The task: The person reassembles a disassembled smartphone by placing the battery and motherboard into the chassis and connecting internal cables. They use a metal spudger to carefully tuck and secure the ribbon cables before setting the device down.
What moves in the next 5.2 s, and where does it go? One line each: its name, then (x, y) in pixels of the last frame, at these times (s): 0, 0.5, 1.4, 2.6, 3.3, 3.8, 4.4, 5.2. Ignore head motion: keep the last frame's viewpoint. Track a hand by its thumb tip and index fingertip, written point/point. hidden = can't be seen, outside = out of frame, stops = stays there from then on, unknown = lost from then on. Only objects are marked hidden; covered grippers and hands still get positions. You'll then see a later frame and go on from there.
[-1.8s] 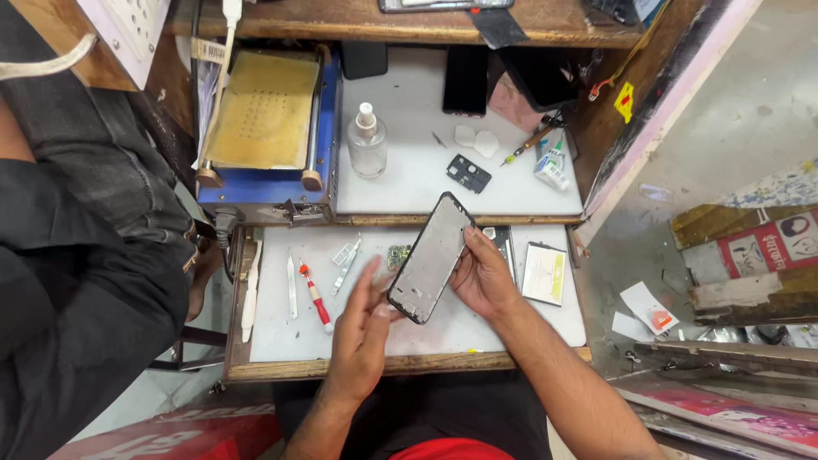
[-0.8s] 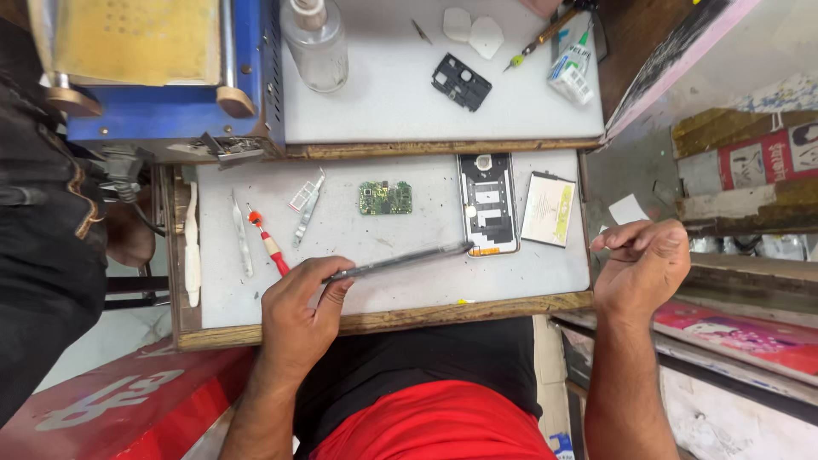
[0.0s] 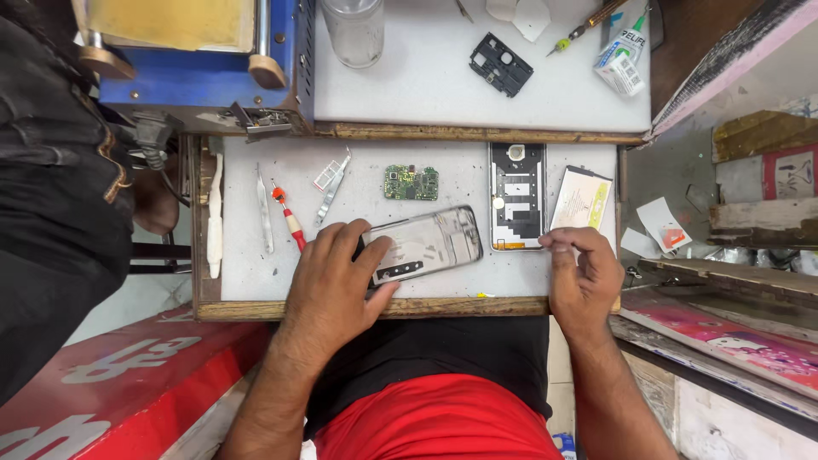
smartphone chassis: (417, 245) (439, 235) (448, 247) (443, 236) (443, 236) (443, 236) (453, 242) (447, 236)
phone battery: (580, 203) (581, 217) (572, 226) (433, 295) (420, 324) (426, 320) (449, 252) (460, 296)
left hand: (393, 288)/(384, 239) (440, 285)/(407, 242) (440, 318)/(415, 279) (420, 305)/(413, 302) (403, 319)/(406, 332) (406, 296)/(415, 298) (438, 233)/(432, 213) (444, 308)/(453, 265)
right hand: (560, 241)/(559, 236) (572, 236)/(592, 202) (559, 266)/(572, 203) (443, 304)/(432, 299) (437, 340)/(424, 324) (451, 324)/(431, 338) (476, 291)/(475, 268) (489, 274)/(476, 282)

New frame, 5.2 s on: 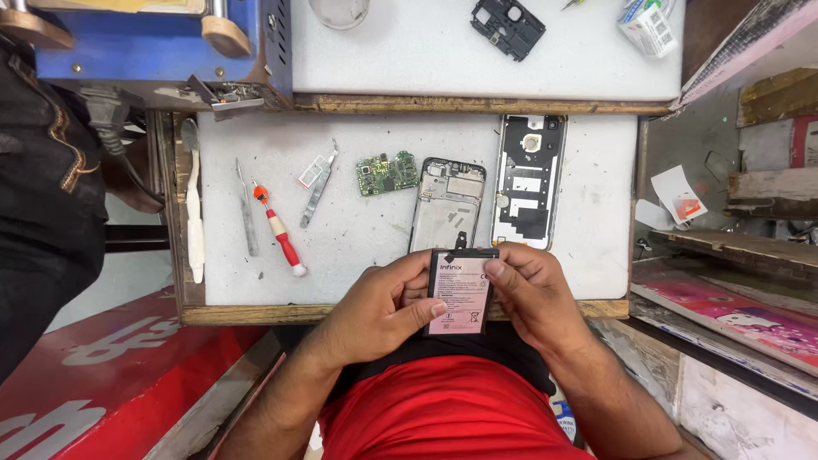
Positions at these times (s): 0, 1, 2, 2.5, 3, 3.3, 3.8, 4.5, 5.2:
phone battery: (460, 291) (450, 243) (448, 238) (447, 232) (439, 232) (447, 233) (445, 237) (450, 239) (443, 237)
left hand: (442, 305)/(453, 255) (443, 250)/(424, 204) (424, 264)/(427, 226) (413, 258)/(439, 220) (405, 261)/(431, 222) (415, 267)/(437, 227) (419, 273)/(440, 233) (442, 279)/(439, 231) (329, 208)/(311, 170)
right hand: (494, 264)/(478, 272) (467, 272)/(470, 245) (477, 257)/(476, 236) outside unknown

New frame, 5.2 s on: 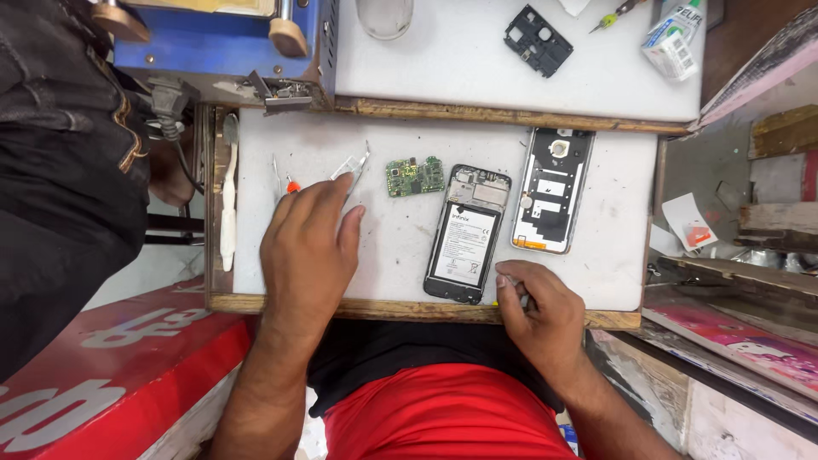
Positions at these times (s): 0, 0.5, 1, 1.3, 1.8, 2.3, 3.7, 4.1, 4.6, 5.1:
smartphone chassis: (468, 234) (468, 234) (468, 234) (464, 230) (442, 233) (443, 234) (454, 228) (452, 227) (451, 231) (440, 253)
phone battery: (464, 245) (464, 245) (464, 245) (462, 240) (450, 238) (449, 241) (458, 235) (457, 235) (457, 241) (438, 268)
green motherboard: (414, 176) (416, 179) (381, 232) (358, 236) (414, 247) (455, 275) (429, 194) (429, 193) (432, 198) (446, 239)
left hand: (361, 211)/(348, 174) (402, 206)/(390, 164) (362, 262)/(392, 239) (339, 272)/(387, 243) (406, 280)/(391, 232) (434, 298)/(420, 257) (404, 199)/(401, 190) (407, 201)/(401, 185) (415, 210)/(405, 186) (424, 249)/(431, 216)
right hand: (502, 278)/(503, 264) (498, 281)/(499, 267) (451, 310)/(458, 266) (414, 302)/(422, 280) (453, 293)/(453, 274) (475, 285)/(470, 296) (453, 290)/(454, 269) (455, 288)/(455, 268) (457, 291)/(454, 273) (475, 239)/(464, 219)

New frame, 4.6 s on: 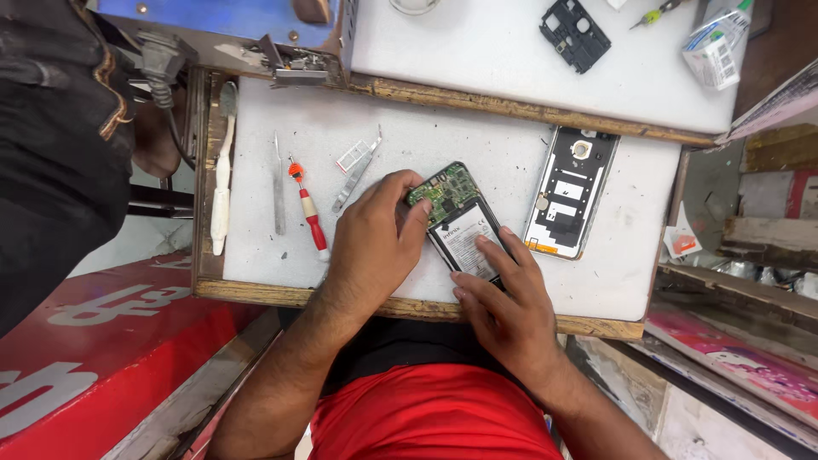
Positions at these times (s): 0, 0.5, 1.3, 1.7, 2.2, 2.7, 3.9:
smartphone chassis: (463, 231) (460, 261) (473, 259) (461, 284) (455, 286) (464, 227) (454, 218)
phone battery: (469, 243) (456, 278) (468, 280) (453, 306) (445, 310) (452, 232) (446, 224)
green motherboard: (444, 194) (466, 243) (485, 241) (479, 240) (477, 244) (501, 203) (481, 204)
left hand: (424, 206)/(415, 180) (444, 258)/(456, 222) (475, 246)/(462, 207) (456, 241)/(458, 202) (441, 258)/(446, 234) (459, 275)/(470, 204) (468, 266)/(471, 219)
right hand: (462, 293)/(462, 275) (492, 244)/(480, 221) (506, 244)/(497, 228) (497, 246)/(489, 223) (494, 251)/(490, 240) (512, 230)/(511, 196) (504, 270)/(497, 237)

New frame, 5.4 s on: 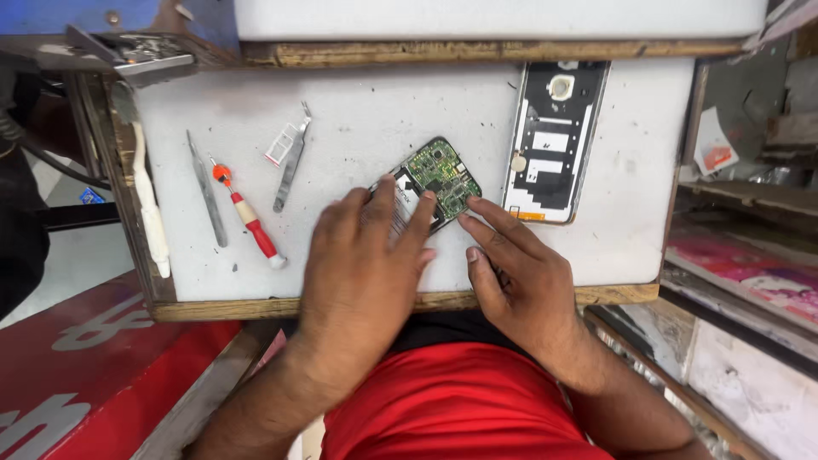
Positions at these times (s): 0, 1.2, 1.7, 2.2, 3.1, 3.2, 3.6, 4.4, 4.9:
smartphone chassis: (408, 203) (395, 191) (408, 199) (407, 196) (404, 201) (407, 198) (406, 205) (401, 202) (402, 199)
left hand: (427, 249)/(426, 195) (422, 238)/(427, 188) (426, 242)/(417, 185) (423, 241)/(422, 188) (426, 246)/(424, 193) (428, 246)/(420, 189) (429, 247)/(416, 189) (426, 263)/(432, 228) (423, 274)/(430, 239)
right hand: (473, 250)/(463, 214) (463, 250)/(459, 208) (437, 250)/(438, 195) (447, 245)/(448, 197) (452, 241)/(438, 196) (457, 238)/(442, 196) (482, 239)/(463, 203) (491, 255)/(465, 216) (503, 249)/(473, 220)

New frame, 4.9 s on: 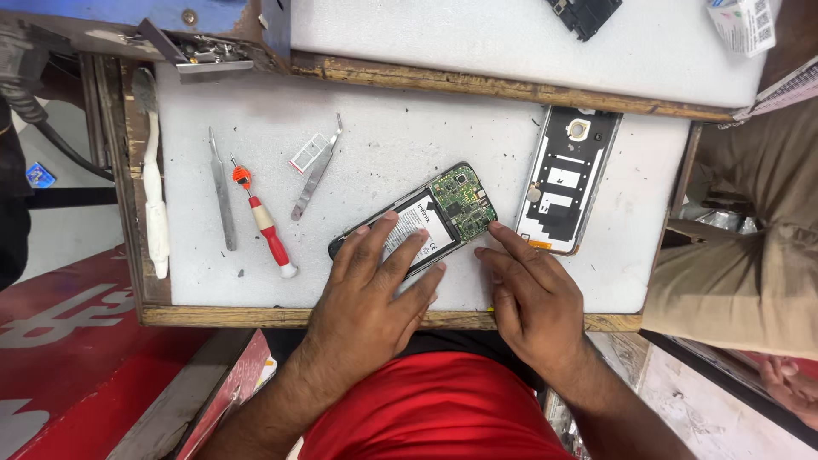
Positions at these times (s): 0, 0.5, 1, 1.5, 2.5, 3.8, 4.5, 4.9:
smartphone chassis: (414, 225) (415, 225) (410, 224) (414, 228) (409, 237) (407, 243) (412, 238) (430, 233)
phone battery: (405, 234) (408, 232) (398, 233) (402, 238) (397, 245) (400, 248) (392, 240) (426, 242)
left hand: (431, 300)/(442, 267) (433, 283)/(452, 248) (442, 292)/(444, 248) (297, 285)/(291, 263) (365, 302)/(362, 280) (389, 298)/(366, 294) (459, 268)/(452, 247) (447, 276)/(439, 200)
right hand: (509, 279)/(483, 251) (504, 279)/(482, 241) (500, 275)/(477, 239) (477, 267)/(471, 234) (472, 256)/(471, 241) (472, 246)/(471, 238) (495, 277)/(486, 257) (487, 285)/(481, 266)

